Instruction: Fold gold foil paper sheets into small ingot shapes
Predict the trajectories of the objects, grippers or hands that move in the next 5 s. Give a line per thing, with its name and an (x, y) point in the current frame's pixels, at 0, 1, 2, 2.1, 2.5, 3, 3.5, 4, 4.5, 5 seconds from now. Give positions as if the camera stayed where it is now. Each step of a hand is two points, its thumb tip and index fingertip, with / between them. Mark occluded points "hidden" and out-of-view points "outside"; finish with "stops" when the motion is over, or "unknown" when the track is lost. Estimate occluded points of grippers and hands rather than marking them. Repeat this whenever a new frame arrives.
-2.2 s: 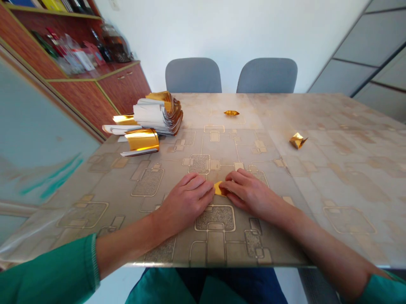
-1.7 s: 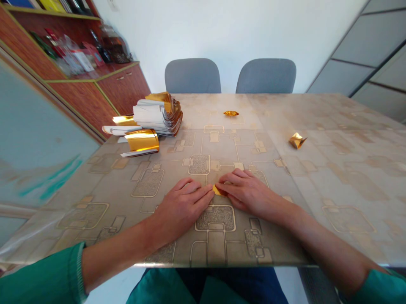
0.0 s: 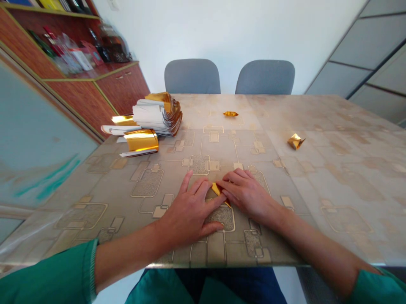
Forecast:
folded gold foil paper: (218, 191) (216, 192) (220, 191) (220, 190) (221, 191) (223, 190) (223, 190) (222, 188) (220, 184) (220, 179)
left hand: (223, 227)/(225, 194) (210, 209)/(209, 188) (214, 210)/(224, 198) (213, 210)/(223, 198) (209, 205)/(219, 199) (216, 197)/(224, 195) (216, 198)/(224, 194) (218, 192)/(223, 188) (217, 190)/(222, 174) (225, 187)/(225, 169)
right hand: (220, 193)/(218, 190) (221, 200)/(222, 200) (222, 194)/(218, 190) (222, 194)/(220, 192) (227, 193)/(226, 195) (226, 192)/(224, 193) (227, 191)/(226, 193) (225, 192)/(224, 191) (229, 186)/(222, 183) (230, 181)/(220, 170)

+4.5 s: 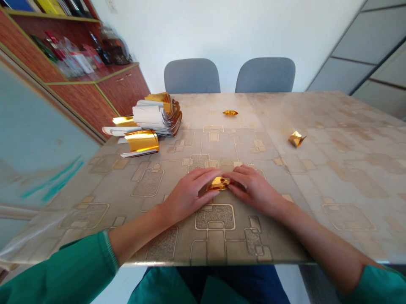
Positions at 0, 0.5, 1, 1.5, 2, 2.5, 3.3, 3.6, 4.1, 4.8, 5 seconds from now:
folded gold foil paper: (219, 183) (220, 178) (219, 179) (218, 180) (220, 178) (222, 179) (224, 177) (223, 174) (221, 177) (226, 172) (226, 172)
left hand: (217, 189)/(222, 173) (225, 186)/(224, 167) (227, 185)/(227, 170) (224, 185)/(228, 173) (225, 184)/(230, 172) (222, 184)/(230, 170) (228, 184)/(230, 168) (225, 183)/(227, 166) (223, 178)/(225, 179) (223, 181)/(228, 180) (224, 186)/(227, 185)
right hand: (228, 185)/(222, 182) (230, 180)/(220, 169) (229, 181)/(219, 171) (227, 183)/(218, 174) (227, 184)/(219, 173) (226, 185)/(220, 174) (228, 185)/(224, 172) (228, 181)/(220, 176) (225, 186)/(221, 167) (231, 178)/(228, 181) (231, 178)/(228, 182)

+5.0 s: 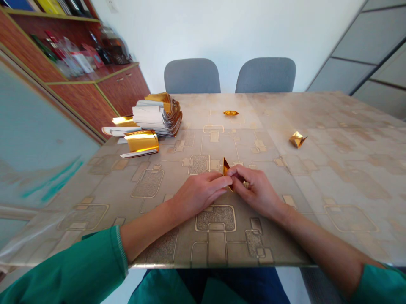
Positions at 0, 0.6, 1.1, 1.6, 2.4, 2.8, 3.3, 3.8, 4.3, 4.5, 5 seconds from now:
right hand: (232, 179)/(229, 183) (234, 185)/(231, 188) (229, 186)/(229, 186) (229, 185)/(230, 188) (228, 183)/(230, 186) (228, 183)/(228, 185) (227, 183)/(227, 186) (227, 184)/(228, 187) (227, 186)/(227, 188) stops

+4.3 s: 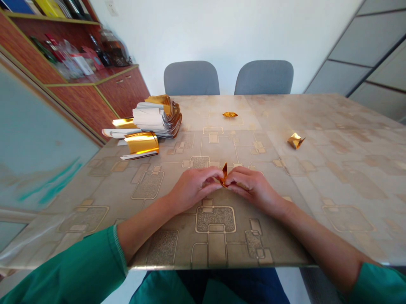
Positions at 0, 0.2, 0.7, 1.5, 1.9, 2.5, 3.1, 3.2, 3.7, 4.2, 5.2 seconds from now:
folded gold foil paper: (225, 176) (224, 176) (225, 178) (223, 181) (223, 182) (224, 182) (224, 179) (223, 179) (223, 180) (226, 191) (225, 180)
left hand: (222, 186)/(224, 184) (222, 186)/(223, 187) (222, 189)/(222, 190) (221, 185)/(222, 187) (221, 186)/(223, 186) (221, 187)/(223, 186) (222, 187)/(222, 188) (222, 187)/(221, 189) (222, 188)/(223, 189) (222, 194)/(223, 197) (223, 191)/(224, 193)

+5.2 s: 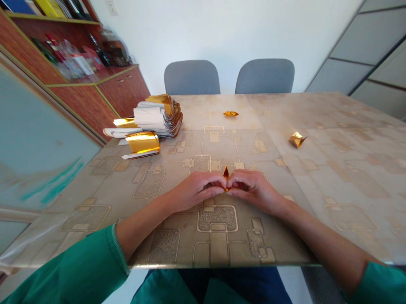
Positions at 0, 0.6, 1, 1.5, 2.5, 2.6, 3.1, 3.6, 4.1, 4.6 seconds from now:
left hand: (225, 190)/(225, 192) (224, 192)/(225, 189) (223, 191)/(222, 191) (224, 192)/(224, 192) (223, 189)/(224, 187) (223, 188)/(225, 187) (222, 187)/(221, 188) (223, 186)/(225, 184) (219, 191)/(222, 189) (215, 180)/(223, 177)
right hand: (226, 192)/(231, 193) (226, 192)/(227, 195) (227, 192)/(226, 193) (227, 192)/(227, 194) (226, 190)/(226, 190) (227, 189)/(226, 190) (226, 191)/(226, 190) (227, 187)/(229, 190) (236, 184)/(229, 173) (231, 182)/(229, 183)

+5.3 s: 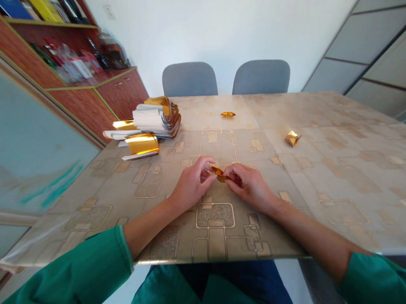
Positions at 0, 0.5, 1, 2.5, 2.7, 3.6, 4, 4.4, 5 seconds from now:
folded gold foil paper: (219, 173) (220, 183) (225, 177) (221, 173) (221, 173) (223, 172) (222, 173) (224, 176) (228, 178)
left hand: (215, 176)/(216, 166) (212, 175)/(218, 177) (222, 193)/(226, 189) (223, 185)/(222, 185) (224, 185)/(221, 187) (220, 183)/(222, 177) (221, 184)/(221, 185) (220, 188)/(221, 188) (216, 183)/(223, 176)
right hand: (227, 180)/(226, 180) (227, 187)/(221, 188) (228, 183)/(229, 188) (226, 186)/(226, 185) (225, 186)/(226, 187) (229, 182)/(229, 184) (228, 184)/(227, 186) (230, 183)/(225, 182) (231, 178)/(230, 180)

